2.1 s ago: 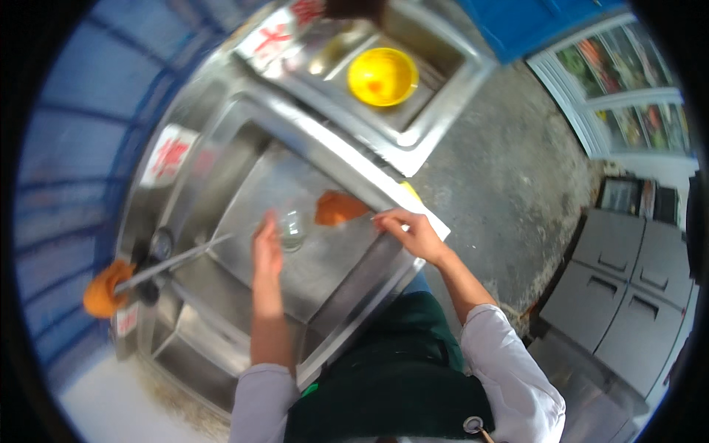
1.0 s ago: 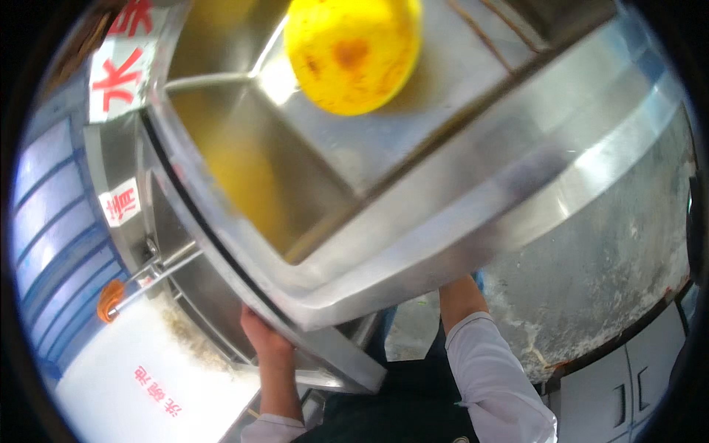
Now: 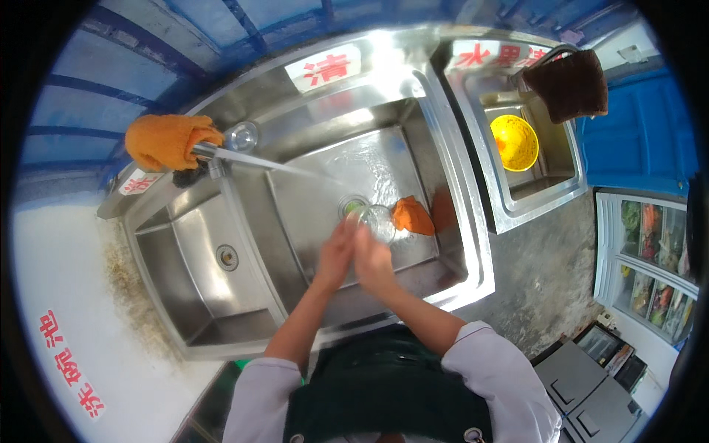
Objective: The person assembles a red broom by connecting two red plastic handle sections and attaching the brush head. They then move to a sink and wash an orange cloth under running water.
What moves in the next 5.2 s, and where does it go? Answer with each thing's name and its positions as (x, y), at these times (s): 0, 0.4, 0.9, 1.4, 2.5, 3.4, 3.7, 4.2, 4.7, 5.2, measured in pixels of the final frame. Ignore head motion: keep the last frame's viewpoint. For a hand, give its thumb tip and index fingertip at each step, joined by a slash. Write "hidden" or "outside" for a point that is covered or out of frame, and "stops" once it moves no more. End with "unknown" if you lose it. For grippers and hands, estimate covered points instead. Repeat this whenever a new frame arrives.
clear glass pitcher: (374, 223) (350, 234) (342, 227) (355, 219) (369, 219) (355, 224) (375, 210) (358, 221) (350, 210) (340, 218)
orange dishcloth: (412, 216) (412, 216) (398, 236) (351, 240) hidden (349, 243) (358, 244) (375, 246) (397, 196) (343, 189)
left hand: (355, 237)/(358, 227) (336, 237)/(340, 235) (332, 230)/(337, 232) (350, 216)/(354, 225) (340, 203)/(354, 199) (337, 225)/(351, 201) (348, 213)/(354, 194) (327, 207)/(346, 205) (333, 210)/(338, 217) (334, 207)/(335, 212)
right hand: (353, 246)/(355, 245) (367, 256)/(363, 253) (400, 232)/(398, 220) (345, 242)/(344, 227) (345, 253)/(342, 232) (355, 238)/(349, 234) (354, 244)/(351, 235) (364, 220)/(368, 234) (404, 198)/(383, 196) (361, 200)/(357, 175)

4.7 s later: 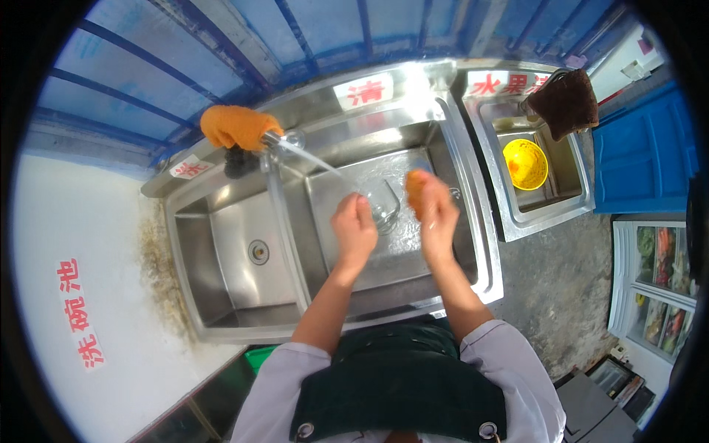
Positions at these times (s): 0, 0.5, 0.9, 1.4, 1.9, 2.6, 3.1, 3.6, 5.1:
clear glass pitcher: (378, 203) (369, 206) (368, 202) (369, 195) (388, 228) (365, 229) (368, 232) (366, 227) (363, 224)
orange dishcloth: (415, 190) (374, 183) (374, 180) (380, 176) (373, 216) (363, 207) (369, 203) (350, 200) (381, 204)
left hand: (365, 201)/(368, 208) (366, 196)/(366, 200) (369, 188)/(368, 193) (375, 197)/(375, 199) (393, 254)/(390, 253) (368, 216)/(369, 206) (364, 215)/(370, 205) (364, 201)/(365, 192) (358, 200)/(352, 194)
right hand: (420, 189)/(404, 189) (387, 189)/(386, 172) (391, 182)/(391, 165) (394, 179)/(384, 170) (387, 217)/(369, 205) (375, 228)/(369, 210) (378, 227)/(376, 206) (369, 208)/(363, 193) (379, 214)/(374, 189)

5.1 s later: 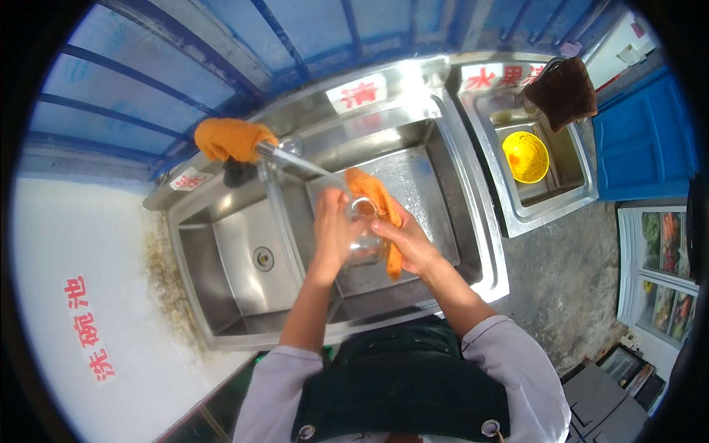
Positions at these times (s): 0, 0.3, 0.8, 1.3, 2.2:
clear glass pitcher: (362, 229) (367, 206) (360, 235) (341, 219) (355, 234)
orange dishcloth: (379, 208) (391, 195) (366, 211) (352, 224) (379, 246)
left hand: (356, 205)/(349, 199) (345, 220)/(353, 229) (319, 216)/(336, 237) (333, 219)/(345, 204) (342, 220)/(358, 203)
right hand: (377, 219)/(371, 193) (371, 223)/(387, 191) (372, 187)/(354, 194) (355, 243)/(354, 219) (375, 231)/(351, 236)

